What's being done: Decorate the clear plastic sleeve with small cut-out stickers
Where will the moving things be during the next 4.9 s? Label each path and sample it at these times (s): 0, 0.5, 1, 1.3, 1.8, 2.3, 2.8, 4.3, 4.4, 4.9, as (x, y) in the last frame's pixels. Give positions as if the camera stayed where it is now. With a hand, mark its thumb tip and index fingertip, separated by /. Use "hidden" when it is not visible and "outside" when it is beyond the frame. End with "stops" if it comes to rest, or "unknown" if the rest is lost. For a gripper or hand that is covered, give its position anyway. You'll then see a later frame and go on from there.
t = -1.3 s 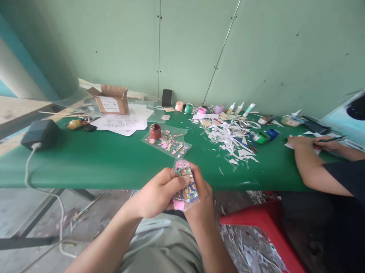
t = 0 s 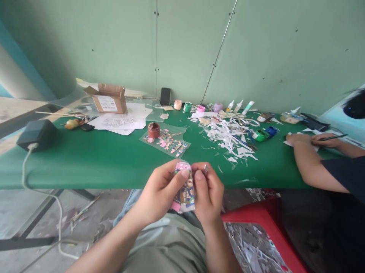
colourful figure cut-out in clear plastic sleeve: (184, 190) (183, 195) (186, 196) (183, 193) (181, 191) (187, 197) (178, 166) (165, 173) stops
small metal cutter: (205, 169) hidden hidden hidden hidden (211, 165) (213, 169) hidden hidden hidden
left hand: (194, 168)/(184, 183) (196, 173)/(183, 191) (200, 176)/(188, 194) (198, 172)/(184, 188) (193, 169)/(182, 188) (198, 179)/(191, 193) (181, 163)/(174, 166) (190, 167)/(182, 189) (189, 167)/(182, 189) (191, 173)/(173, 194)
right hand: (195, 170)/(187, 175) (189, 177)/(177, 164) (192, 171)/(182, 162) (189, 176)/(180, 167) (184, 172)/(179, 163) (199, 165)/(189, 170) (199, 166)/(197, 178) (187, 171)/(180, 170) (186, 171)/(181, 170) (183, 175)/(178, 175)

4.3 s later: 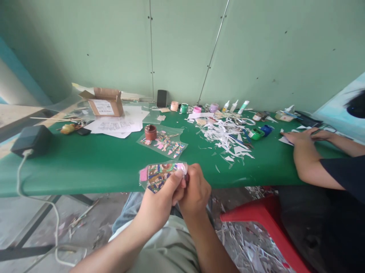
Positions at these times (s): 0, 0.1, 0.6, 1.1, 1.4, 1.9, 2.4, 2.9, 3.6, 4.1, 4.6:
colourful figure cut-out in clear plastic sleeve: (161, 175) (161, 176) (159, 177) (159, 177) (156, 179) (157, 178) (154, 171) (158, 174) (161, 176) (160, 172) (159, 168)
left hand: (186, 168)/(178, 190) (185, 168)/(179, 190) (186, 174)/(170, 196) (180, 174)/(168, 201) (181, 178)/(164, 200) (181, 175)/(165, 199) (178, 165)/(169, 188) (179, 166)/(175, 185) (181, 170)/(175, 188) (181, 167)/(173, 187) (178, 168)/(168, 186)
right hand: (183, 172)/(177, 171) (182, 172)/(177, 172) (179, 176)/(175, 177) (179, 178)/(174, 180) (179, 179)/(174, 184) (178, 179)/(174, 183) (187, 178)/(178, 178) (181, 178)/(169, 172) (180, 177)/(171, 170) (182, 177)/(172, 170) (182, 176)/(172, 167)

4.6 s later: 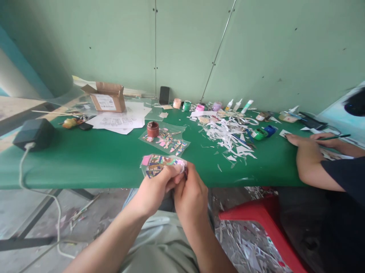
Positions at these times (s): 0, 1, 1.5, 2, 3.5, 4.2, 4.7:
colourful figure cut-out in clear plastic sleeve: (162, 165) (160, 166) (166, 171) (166, 169) (168, 168) (169, 165) (169, 165)
small metal cutter: hidden hidden hidden (206, 166) (195, 179) stops
left hand: (182, 165)/(171, 183) (179, 163)/(170, 186) (188, 168)/(176, 187) (191, 169)/(176, 188) (193, 172)/(186, 195) (190, 173)/(176, 199) (191, 173)/(176, 197)
right hand: (184, 173)/(175, 164) (180, 169)/(176, 169) (183, 168)/(182, 160) (192, 165)/(187, 170) (191, 169)/(192, 186) (189, 172)/(193, 191) (189, 172)/(190, 189)

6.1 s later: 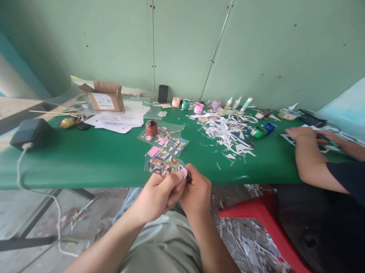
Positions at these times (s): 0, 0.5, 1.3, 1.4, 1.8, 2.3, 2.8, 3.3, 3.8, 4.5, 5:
colourful figure cut-out in clear plastic sleeve: (164, 164) (166, 165) (169, 167) (168, 166) (169, 166) (174, 170) (174, 170) (173, 170) (174, 172) (176, 174) (174, 175)
left hand: (187, 169)/(175, 192) (191, 173)/(171, 196) (193, 178)/(168, 199) (192, 178)/(167, 199) (191, 179)/(167, 200) (199, 187)/(173, 204) (196, 186)/(170, 200) (195, 185)/(168, 198) (200, 187)/(168, 205) (200, 188)/(171, 205) (184, 180)/(163, 201)

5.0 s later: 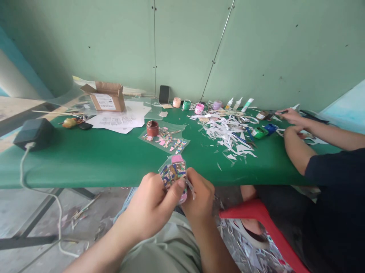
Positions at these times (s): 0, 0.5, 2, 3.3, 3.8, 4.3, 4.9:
colourful figure cut-out in clear plastic sleeve: (175, 175) (173, 170) (177, 176) (176, 180) (176, 177) (149, 161) (137, 157)
left hand: (185, 180)/(163, 201) (180, 171)/(173, 191) (187, 172)/(175, 204) (180, 170)/(169, 194) (182, 167)/(170, 197) (157, 155)/(150, 169) (144, 149)/(136, 167)
right hand: (179, 175)/(186, 193) (179, 173)/(184, 191) (180, 174)/(185, 190) (178, 176)/(183, 191) (175, 174)/(181, 187) (190, 164)/(200, 180) (175, 210)/(175, 206)

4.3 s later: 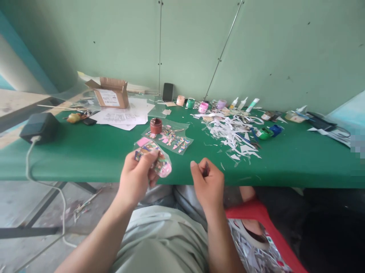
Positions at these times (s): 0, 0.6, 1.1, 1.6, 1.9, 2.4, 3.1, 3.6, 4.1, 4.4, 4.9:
colourful figure cut-out in clear plastic sleeve: (153, 157) (141, 153) (145, 155) (150, 155) (150, 155) (153, 157) (167, 170) (162, 180) (163, 190) (165, 192) (165, 197)
small metal cutter: hidden hidden (181, 206) (258, 189) hidden hidden hidden (192, 176) (182, 172) (181, 174) (182, 177)
left hand: (161, 151)/(154, 165) (149, 145)/(140, 163) (149, 149)/(143, 164) (154, 151)/(151, 163) (155, 151)/(153, 162) (158, 151)/(154, 162) (175, 155)/(166, 177) (170, 165)/(156, 187) (174, 168)/(167, 185) (176, 170)/(169, 189) (176, 174)/(167, 193)
right hand: (194, 162)/(204, 178) (176, 207)/(176, 204) (185, 211)/(178, 215) (246, 187)/(251, 198) (246, 196)/(242, 197) (211, 220)/(207, 225) (246, 199)/(246, 209) (169, 174)/(177, 192) (184, 169)/(180, 189) (183, 172)/(180, 192) (183, 176)/(180, 196)

